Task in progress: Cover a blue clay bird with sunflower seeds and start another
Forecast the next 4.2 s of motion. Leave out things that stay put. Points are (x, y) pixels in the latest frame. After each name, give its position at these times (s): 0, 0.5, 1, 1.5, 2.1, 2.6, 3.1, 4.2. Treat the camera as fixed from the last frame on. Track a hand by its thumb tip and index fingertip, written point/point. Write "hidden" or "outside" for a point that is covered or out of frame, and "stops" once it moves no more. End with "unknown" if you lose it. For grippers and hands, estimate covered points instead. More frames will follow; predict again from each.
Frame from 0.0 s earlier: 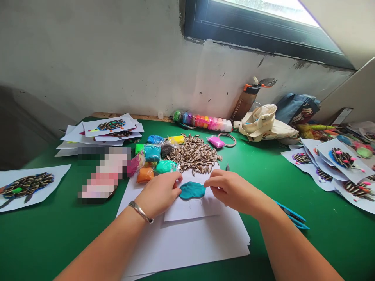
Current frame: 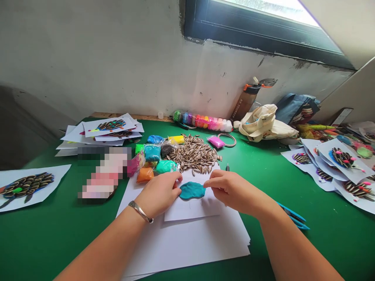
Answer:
right hand: (215, 189)/(204, 195) (217, 196)/(200, 195) (219, 194)/(204, 196) (221, 193)/(204, 191) (218, 190)/(204, 190) (220, 189)/(204, 184) (199, 204)/(188, 198) (188, 213)/(181, 198)

